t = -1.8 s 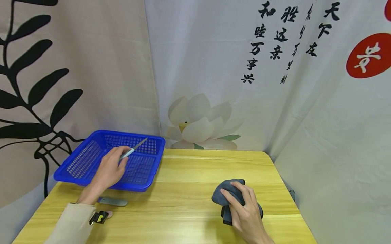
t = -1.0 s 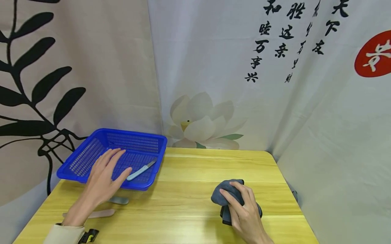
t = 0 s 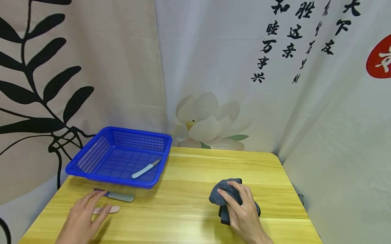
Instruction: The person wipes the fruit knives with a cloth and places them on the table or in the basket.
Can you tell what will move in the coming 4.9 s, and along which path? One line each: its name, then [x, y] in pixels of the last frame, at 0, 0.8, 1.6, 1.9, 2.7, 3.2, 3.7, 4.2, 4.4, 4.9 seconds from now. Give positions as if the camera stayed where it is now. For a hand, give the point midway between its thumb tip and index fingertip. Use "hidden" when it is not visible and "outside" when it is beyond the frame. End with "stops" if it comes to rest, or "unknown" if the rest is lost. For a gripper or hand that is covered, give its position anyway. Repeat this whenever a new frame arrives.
pink-handled fruit knife: [97, 211] [97, 213] [122, 209] [142, 210] [176, 196] [188, 198] [192, 192] [187, 189] [190, 191] [185, 198]
dark grey cloth: [232, 199] [233, 199] [233, 199] [234, 199] [237, 200] [240, 198] [240, 196] [232, 194] [222, 195] [215, 194]
left hand: [106, 199] [108, 213] [119, 208] [136, 207] [172, 191] [174, 196] [176, 198] [178, 192] [180, 192] [184, 194]
right hand: [218, 195] [219, 196] [220, 196] [220, 197] [223, 195] [227, 194] [228, 191] [219, 191] [208, 193] [199, 197]

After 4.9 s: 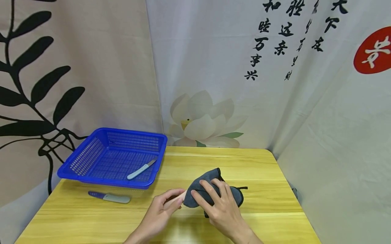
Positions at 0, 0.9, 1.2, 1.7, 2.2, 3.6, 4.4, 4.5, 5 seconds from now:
dark grey cloth: [211, 191] [227, 182] [232, 180] [217, 188] [213, 190] [227, 184] [214, 191] [215, 190] [224, 183]
right hand: [196, 195] [213, 183] [217, 179] [202, 191] [196, 195] [211, 183] [199, 194] [201, 192] [210, 183]

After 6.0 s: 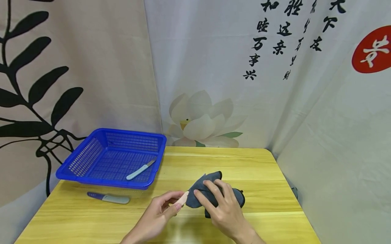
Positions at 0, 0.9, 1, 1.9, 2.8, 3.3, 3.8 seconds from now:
dark grey cloth: [213, 192] [222, 185] [223, 184] [215, 192] [220, 186] [232, 179] [215, 192]
right hand: [199, 194] [207, 185] [209, 184] [200, 194] [205, 186] [216, 176] [200, 194]

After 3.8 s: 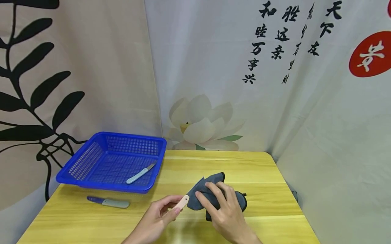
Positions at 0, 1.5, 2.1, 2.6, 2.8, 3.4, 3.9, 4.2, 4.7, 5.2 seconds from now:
pink-handled fruit knife: [186, 198] [184, 204] [180, 196] [182, 194] [181, 195] [183, 196] [180, 194] [177, 192] [184, 194] [184, 195]
dark grey cloth: [215, 195] [233, 183] [232, 186] [211, 196] [210, 196] [215, 193] [228, 187] [234, 186] [213, 195] [214, 194]
left hand: [179, 202] [179, 207] [172, 201] [175, 199] [174, 201] [176, 201] [172, 198] [169, 195] [177, 199] [177, 201]
right hand: [200, 197] [217, 180] [217, 184] [194, 200] [191, 199] [199, 196] [213, 187] [218, 184] [196, 199] [198, 198]

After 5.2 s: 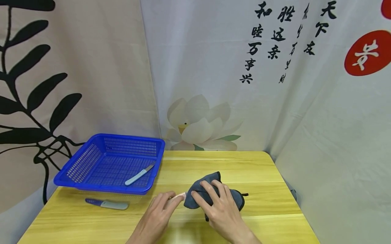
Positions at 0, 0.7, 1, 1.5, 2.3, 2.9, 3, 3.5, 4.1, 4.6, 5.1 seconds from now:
dark grey cloth: [213, 195] [221, 192] [227, 190] [220, 193] [215, 194] [224, 190] [227, 189] [223, 190] [209, 195] [215, 193] [222, 190]
right hand: [196, 198] [205, 192] [212, 188] [204, 192] [198, 198] [208, 189] [211, 188] [208, 190] [191, 201] [198, 196] [206, 190]

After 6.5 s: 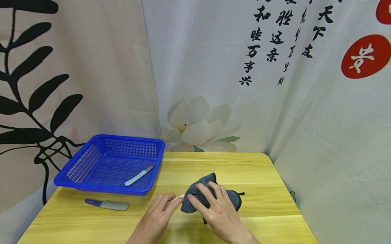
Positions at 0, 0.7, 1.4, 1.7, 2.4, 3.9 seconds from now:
pink-handled fruit knife: [181, 197] [181, 197] [175, 189] [163, 177] [134, 157] [124, 176]
dark grey cloth: [210, 196] [217, 193] [235, 194] [239, 198] [242, 204] [233, 202]
left hand: [176, 202] [174, 202] [166, 193] [154, 180] [127, 161] [103, 191]
right hand: [192, 201] [202, 196] [220, 191] [225, 195] [231, 197] [220, 197]

